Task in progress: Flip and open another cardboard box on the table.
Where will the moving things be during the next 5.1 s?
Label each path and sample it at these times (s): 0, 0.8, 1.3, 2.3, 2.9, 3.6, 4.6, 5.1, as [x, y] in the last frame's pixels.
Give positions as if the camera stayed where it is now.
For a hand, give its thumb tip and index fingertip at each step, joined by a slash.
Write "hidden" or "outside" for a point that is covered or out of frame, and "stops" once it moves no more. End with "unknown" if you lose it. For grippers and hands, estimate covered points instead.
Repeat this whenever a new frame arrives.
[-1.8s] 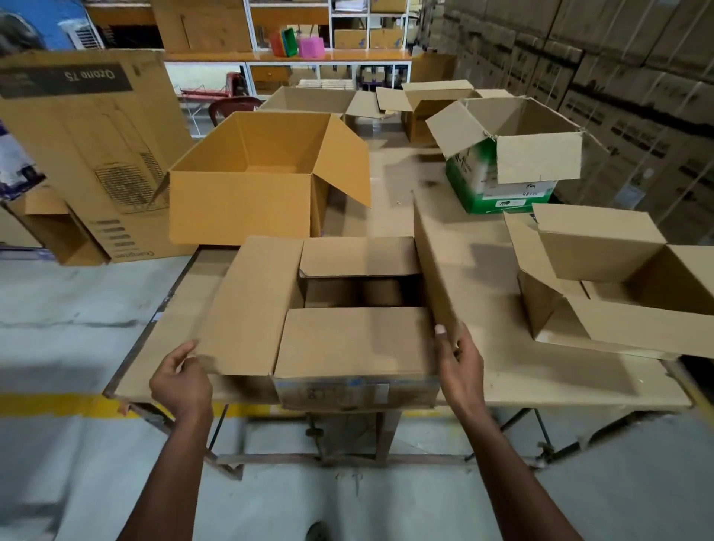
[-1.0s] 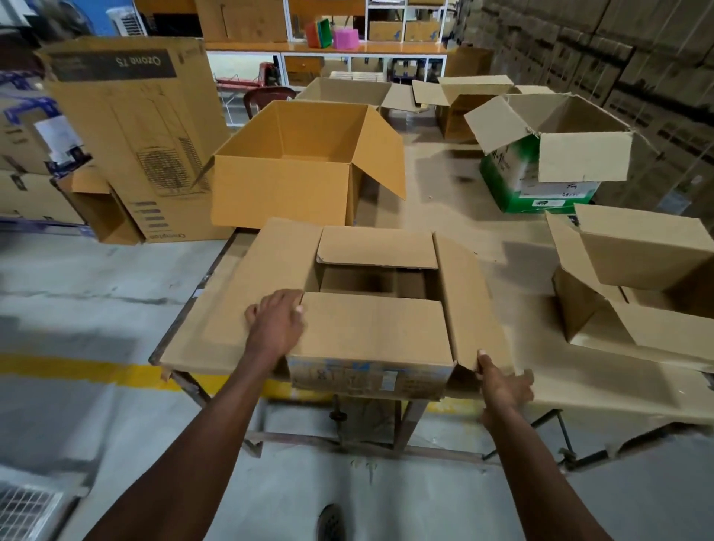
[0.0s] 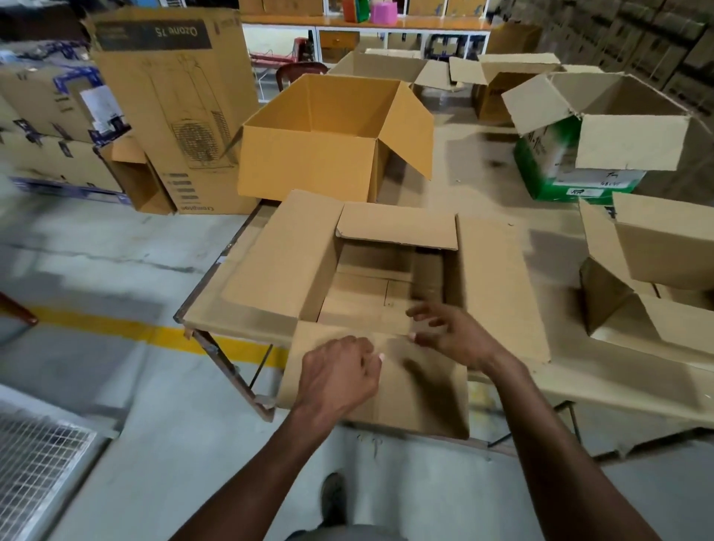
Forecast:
brown cardboard box with blue tape marks: [385, 296] [388, 296] [389, 299] [389, 310] [388, 299] [402, 300] [424, 300] [424, 300]
left hand: [380, 350]/[367, 357] [397, 327]/[387, 330] [397, 332]/[386, 341] [394, 341]/[385, 347] [342, 329]/[321, 306] [335, 307]/[325, 282] [297, 314]/[297, 299] [122, 302]/[128, 293]
right hand: [414, 338]/[408, 316] [391, 297]/[399, 275] [399, 259]/[404, 211] [400, 251]/[410, 214] [465, 321]/[468, 296] [460, 344]/[475, 316] [373, 319]/[377, 299] [178, 293]/[175, 280]

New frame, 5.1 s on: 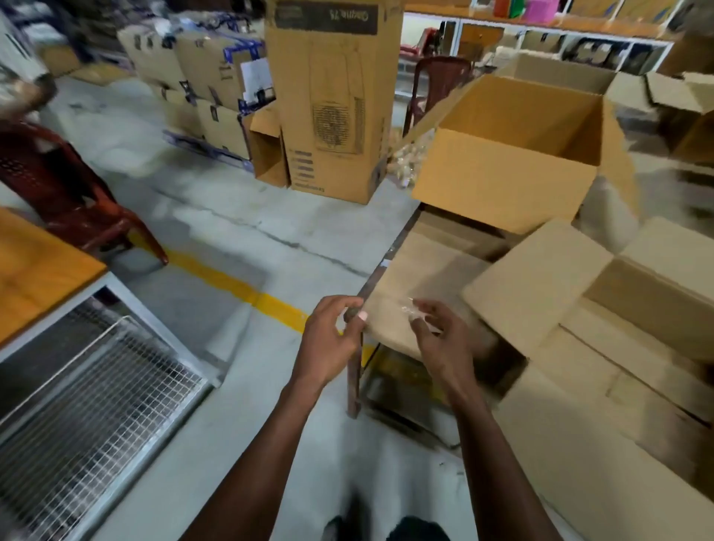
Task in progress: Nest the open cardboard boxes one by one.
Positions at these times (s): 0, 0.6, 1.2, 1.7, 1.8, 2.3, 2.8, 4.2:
wide pale cardboard box with ragged flaps: [563, 76] [563, 76] [563, 76] [563, 76] [563, 76] [563, 76] [563, 76] [546, 91]
left hand: [362, 313]/[365, 304] [317, 205]/[322, 204] [311, 135]/[315, 136] [355, 91]/[358, 93] [365, 89]/[368, 91] [410, 63]/[415, 65] [467, 39]/[471, 43] [514, 60]/[519, 55]
right hand: [413, 316]/[412, 301] [344, 231]/[347, 221] [334, 149]/[336, 141] [371, 106]/[373, 99] [382, 100]/[384, 93] [427, 77]/[431, 70] [476, 54]/[486, 50] [507, 71]/[507, 77]

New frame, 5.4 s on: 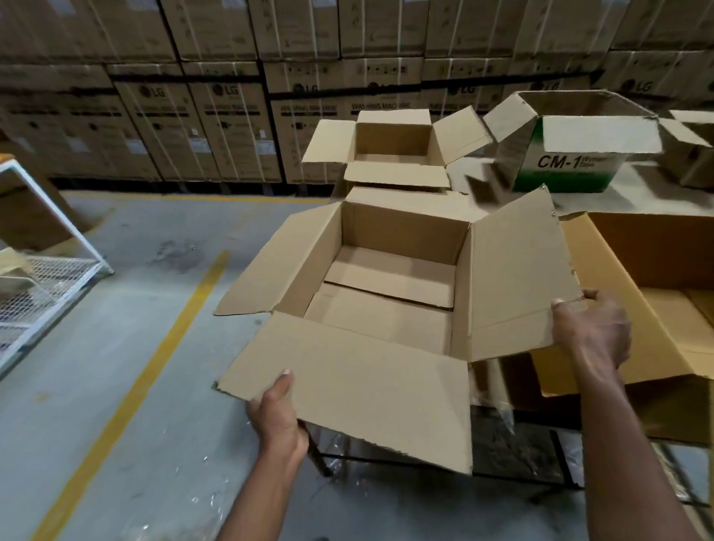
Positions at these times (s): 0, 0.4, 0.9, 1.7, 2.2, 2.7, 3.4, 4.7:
wide pale cardboard box with ragged flaps: [385, 290] [365, 287] [367, 291] [357, 302] [341, 309] [339, 308] [341, 305] [355, 248]
left hand: [297, 376]/[285, 370] [217, 319]/[186, 312] [269, 331]/[217, 293] [215, 261]/[222, 225] [207, 240]/[215, 214] [215, 242]/[215, 224] [197, 243]/[214, 221] [211, 164]/[217, 142]
right hand: [555, 301]/[582, 292] [521, 308]/[552, 307] [516, 303]/[525, 290] [406, 345]/[418, 375] [482, 282]/[494, 295] [496, 280]/[515, 278] [490, 226]/[480, 200] [519, 136]/[503, 107]

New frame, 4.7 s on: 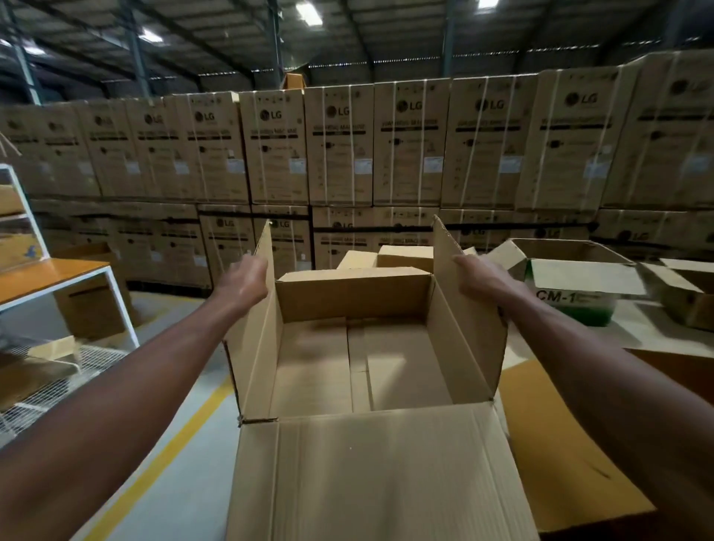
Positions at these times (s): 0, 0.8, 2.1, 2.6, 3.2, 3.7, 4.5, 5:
wide pale cardboard box with ragged flaps: [357, 357] [502, 290] outside outside outside outside outside outside
left hand: [254, 286]/[261, 272] [314, 177]/[310, 135] outside outside outside [671, 352]/[657, 315] [628, 383]/[618, 346] [645, 398]/[621, 343]
right hand: [466, 280]/[456, 260] [657, 167]/[642, 122] outside outside outside outside outside outside

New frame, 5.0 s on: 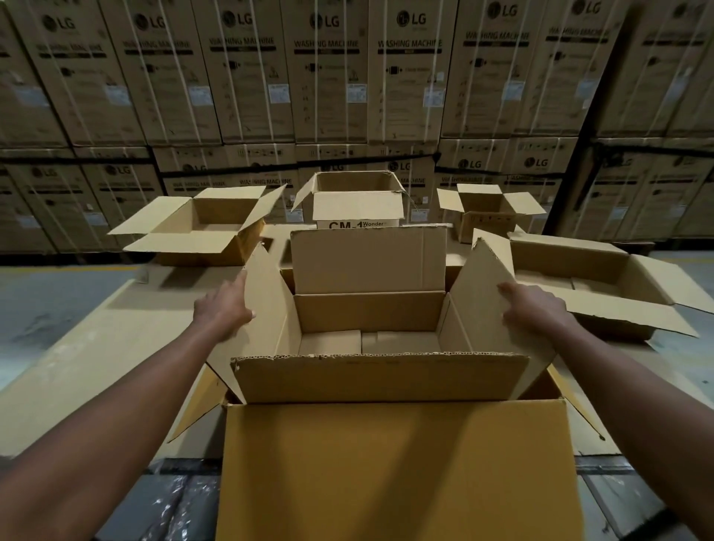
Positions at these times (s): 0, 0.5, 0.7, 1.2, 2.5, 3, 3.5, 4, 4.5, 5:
wide pale cardboard box with ragged flaps: [370, 335] [376, 316] stops
left hand: [253, 313]/[241, 267] [257, 318]/[244, 282] [261, 313]/[249, 287] [208, 367]/[206, 351] outside outside outside [21, 240]/[27, 235] [96, 198]/[101, 195] [148, 190]/[152, 191]
right hand: [506, 315]/[502, 283] [497, 324]/[505, 302] [491, 313]/[500, 299] [451, 318]/[445, 311] outside outside outside [63, 254]/[73, 246] [114, 218]/[121, 211] [148, 209]/[155, 207]

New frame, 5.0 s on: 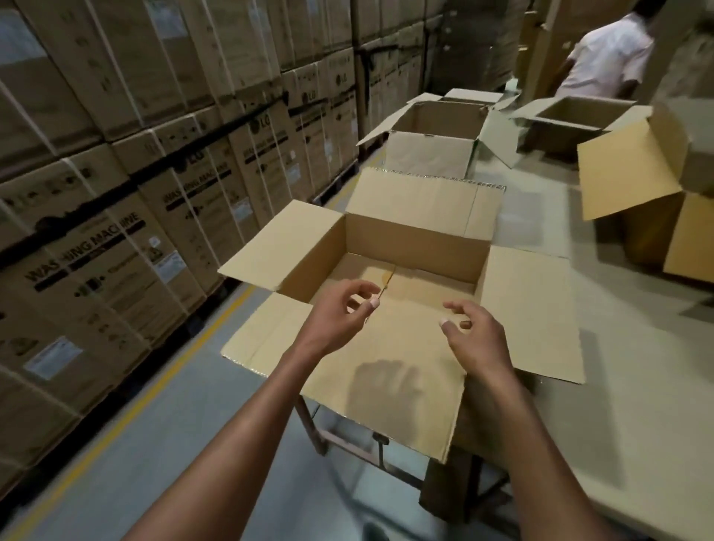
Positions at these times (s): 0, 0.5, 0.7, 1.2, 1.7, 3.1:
left hand: [376, 299]/[379, 292] [318, 247]/[318, 243] [302, 242]/[300, 239] [293, 244]/[280, 240] [284, 220]/[276, 201] [285, 211]/[306, 194]
right hand: [444, 317]/[445, 302] [457, 287]/[470, 272] [495, 296]/[519, 278] [517, 318]/[553, 312] [526, 289]/[552, 276] [493, 264]/[495, 232]

